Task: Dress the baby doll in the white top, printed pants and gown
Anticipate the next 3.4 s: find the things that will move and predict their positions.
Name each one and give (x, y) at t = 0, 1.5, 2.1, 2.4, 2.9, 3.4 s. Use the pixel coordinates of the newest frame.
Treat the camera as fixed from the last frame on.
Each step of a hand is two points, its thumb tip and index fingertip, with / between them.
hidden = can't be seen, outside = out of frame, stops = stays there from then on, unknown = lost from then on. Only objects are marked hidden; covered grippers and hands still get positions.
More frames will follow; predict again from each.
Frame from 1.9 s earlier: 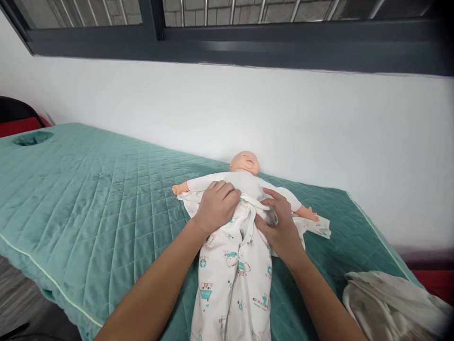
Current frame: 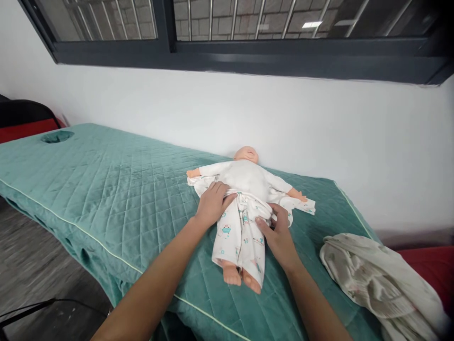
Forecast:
printed baby pants: (241, 232) (239, 241) (239, 255) (238, 268) outside hidden
left hand: (235, 195)/(230, 192) (236, 291)/(226, 235) (228, 285)/(231, 236) (216, 289)/(227, 245) unknown
right hand: (258, 217)/(266, 205) (258, 232)/(254, 226) (243, 307)/(249, 268) (255, 304)/(264, 294) unknown

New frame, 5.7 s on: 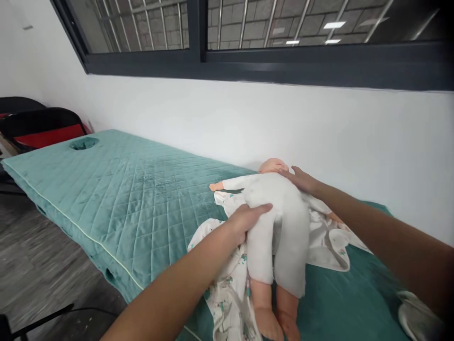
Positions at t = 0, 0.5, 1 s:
baby doll: (277, 204) (196, 172) (187, 174)
left hand: (272, 204)/(271, 207) (185, 172)/(189, 183) (192, 210)/(205, 201)

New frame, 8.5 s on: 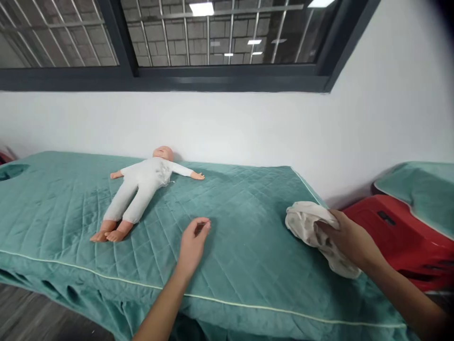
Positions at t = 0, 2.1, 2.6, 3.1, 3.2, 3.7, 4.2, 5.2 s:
cream long-sleeved baby top: (312, 222) (219, 226) (220, 226) (219, 227) (220, 227) (206, 236) (231, 220) (230, 234)
crumpled cream garment: (333, 251) (326, 233) (326, 228) (338, 240) stops
left hand: (210, 221)/(210, 220) (188, 210)/(196, 204) (190, 211)/(196, 205) (194, 212)/(195, 205) (195, 209)/(192, 205) (210, 204)/(212, 204) (162, 192)/(171, 183) (215, 203)/(212, 197)
right hand: (318, 218)/(320, 214) (325, 244)/(327, 233) (314, 238)/(317, 227) (321, 253)/(324, 241) (303, 250)/(311, 254) (222, 206)/(220, 193) (297, 193)/(275, 182) (233, 209)/(239, 202)

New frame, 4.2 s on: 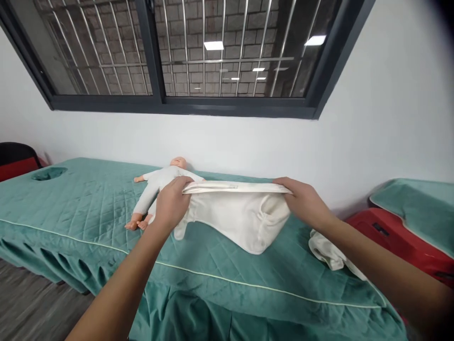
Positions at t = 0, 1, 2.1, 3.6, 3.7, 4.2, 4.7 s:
cream long-sleeved baby top: (238, 210) (234, 230) (236, 215) (245, 208) stops
left hand: (190, 188)/(195, 182) (223, 206)/(220, 201) (223, 193)/(218, 193) (188, 207)/(190, 202) (192, 217)/(195, 212) (189, 220)/(191, 217) (219, 223)/(220, 222)
right hand: (285, 193)/(270, 185) (237, 212)/(243, 206) (240, 199)/(245, 192) (211, 197)/(212, 190) (210, 199)/(211, 190) (212, 196)/(206, 192) (230, 188)/(225, 184)

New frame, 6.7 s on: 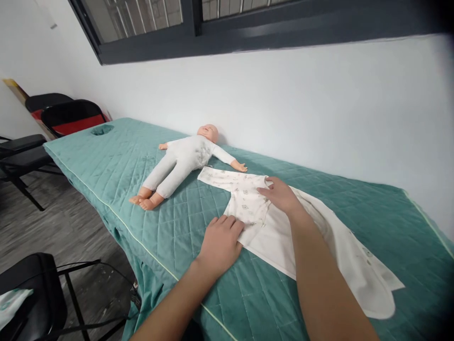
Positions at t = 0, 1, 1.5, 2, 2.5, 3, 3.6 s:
cream long-sleeved baby top: (284, 232) (282, 235) (287, 235) (276, 230) (276, 227) (284, 234) (272, 227)
left hand: (236, 233)/(242, 230) (239, 232)/(245, 229) (251, 242)/(241, 251) (320, 305)/(301, 295) (364, 337)/(352, 291) (351, 307)/(348, 305) (254, 192)/(252, 181)
right hand: (258, 187)/(264, 180) (351, 219)/(353, 224) (344, 224)/(347, 233) (354, 247)/(346, 237) (378, 224)/(370, 216) (342, 223)/(339, 215) (278, 206)/(283, 196)

